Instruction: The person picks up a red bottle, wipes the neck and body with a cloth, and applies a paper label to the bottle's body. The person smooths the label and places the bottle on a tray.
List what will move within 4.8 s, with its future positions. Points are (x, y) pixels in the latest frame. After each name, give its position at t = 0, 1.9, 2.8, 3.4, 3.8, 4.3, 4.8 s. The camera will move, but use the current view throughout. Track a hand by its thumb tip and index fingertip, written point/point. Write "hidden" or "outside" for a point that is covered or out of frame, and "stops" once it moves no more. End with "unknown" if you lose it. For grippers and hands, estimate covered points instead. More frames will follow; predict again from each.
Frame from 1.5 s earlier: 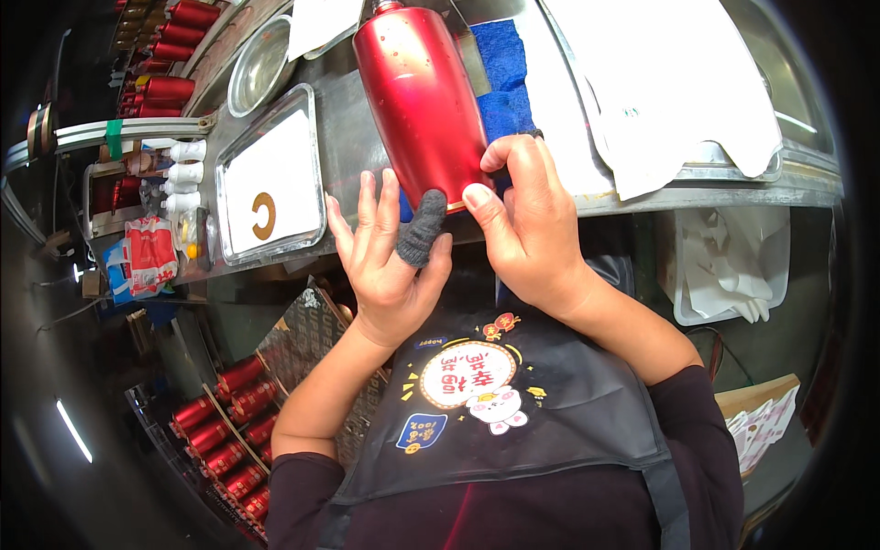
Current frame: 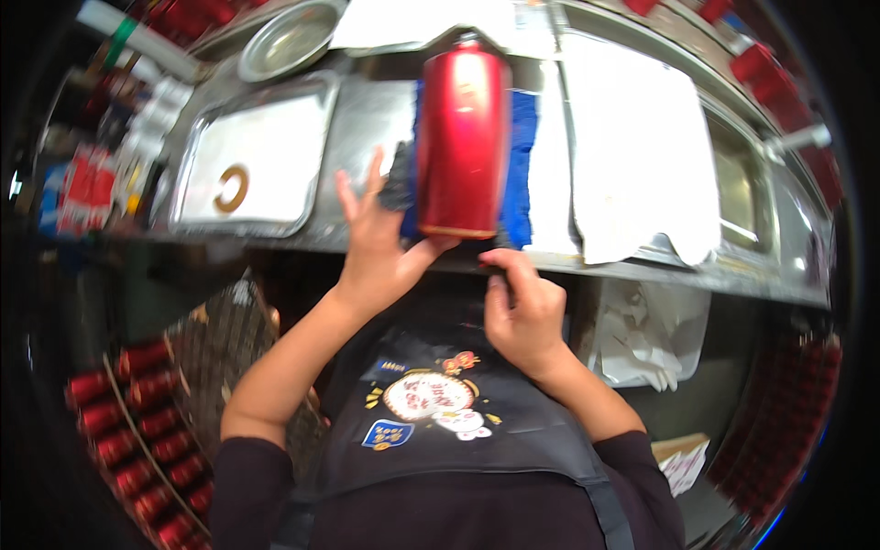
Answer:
red bottle: (462, 140) hidden (468, 155) (468, 153) (482, 152) stops
gold-printed label decal: hidden (610, 206) (622, 110) (679, 130) (699, 149) (653, 108) (481, 46)
blue squeegee card: hidden hidden (670, 193) (729, 197) (724, 192) (710, 162) (611, 187)
right hand: (499, 279)/(490, 258) (631, 211)/(660, 199) (653, 141)/(673, 146) (711, 157)/(712, 173) (727, 157)/(729, 167) (689, 88)/(682, 97) (590, 56)/(566, 64)

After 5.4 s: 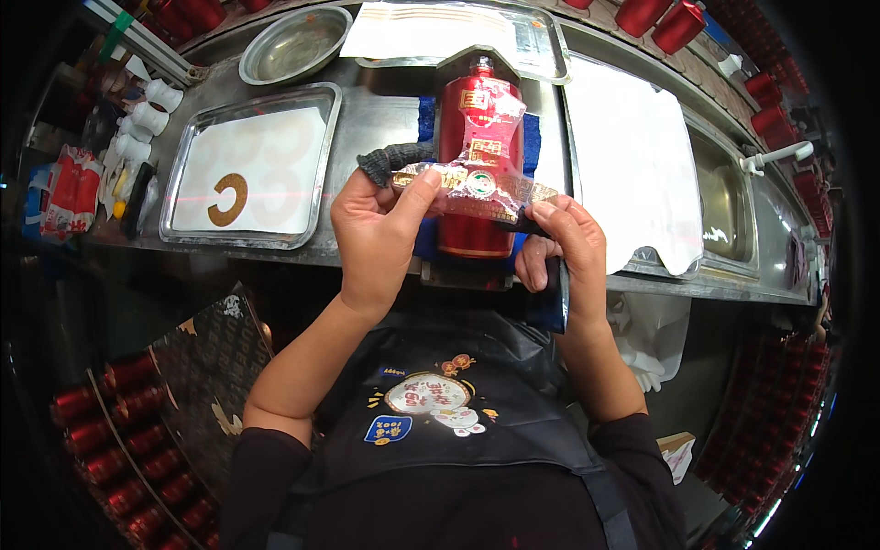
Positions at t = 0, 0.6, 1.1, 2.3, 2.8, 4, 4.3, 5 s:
left hand: (428, 173)/(424, 157) (404, 207)/(394, 165) (485, 191)/(481, 122) (462, 227)/(437, 126) (462, 216)/(435, 129) (471, 238)/(454, 141) (471, 235)/(437, 132) (480, 234)/(469, 139)
right hand: (543, 203)/(533, 215) (540, 224)/(541, 240) (534, 225)/(540, 238) (505, 235)/(514, 150) (503, 228)/(508, 144) (483, 230)/(488, 138) (487, 230)/(496, 139) (501, 224)/(501, 144)

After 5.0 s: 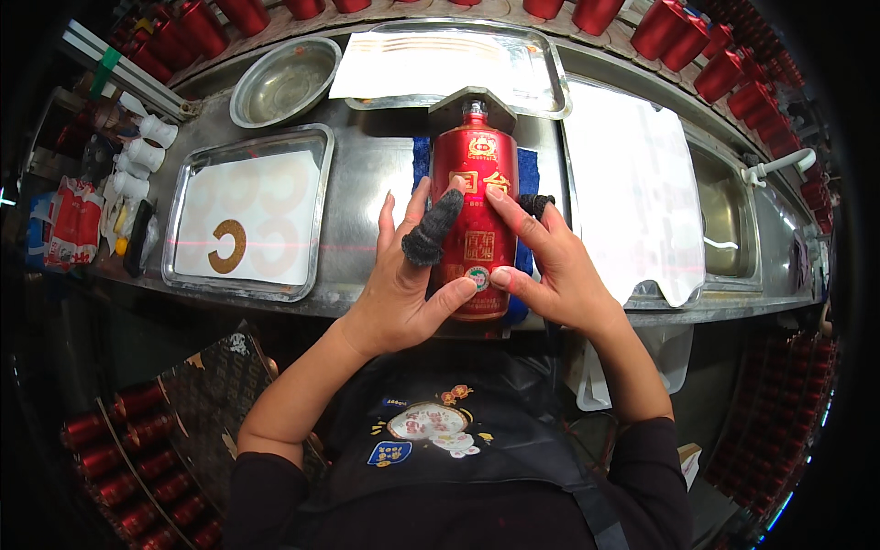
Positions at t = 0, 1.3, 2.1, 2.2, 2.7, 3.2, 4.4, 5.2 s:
left hand: (474, 290)/(460, 196) (458, 281)/(442, 190) (464, 288)/(447, 194) (462, 287)/(444, 192) (460, 288)/(434, 184) (455, 281)/(429, 180) (473, 282)/(458, 184) (464, 307)/(415, 199)
right hand: (495, 279)/(494, 194) (499, 277)/(498, 192) (495, 281)/(497, 187) (495, 281)/(497, 187) (498, 289)/(500, 191) (496, 281)/(519, 174) (488, 249)/(488, 171) (516, 296)/(520, 272)

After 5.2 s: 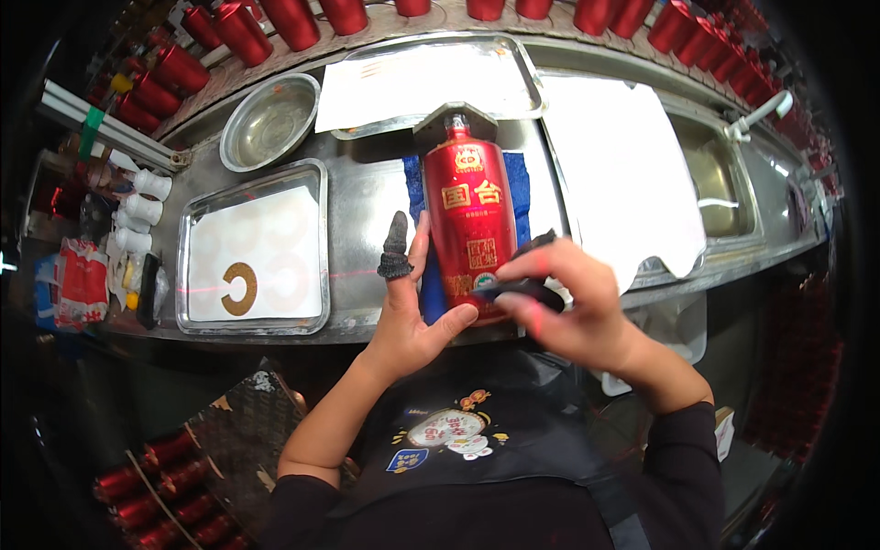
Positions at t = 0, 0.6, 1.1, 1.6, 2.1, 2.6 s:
blue squeegee card: (520, 290) (483, 113) (490, 152) (487, 281) (498, 248) (492, 297)
left hand: (476, 314)/(413, 218) (481, 313)/(421, 223) (477, 317)/(418, 221) (453, 302)/(408, 224) (444, 332)/(401, 233) (489, 317)/(426, 215)
right hand: (523, 295)/(523, 271) (462, 123)/(457, 100) (492, 154)/(496, 131) (487, 303)/(480, 302) (507, 287)/(496, 275) (495, 291)/(492, 287)

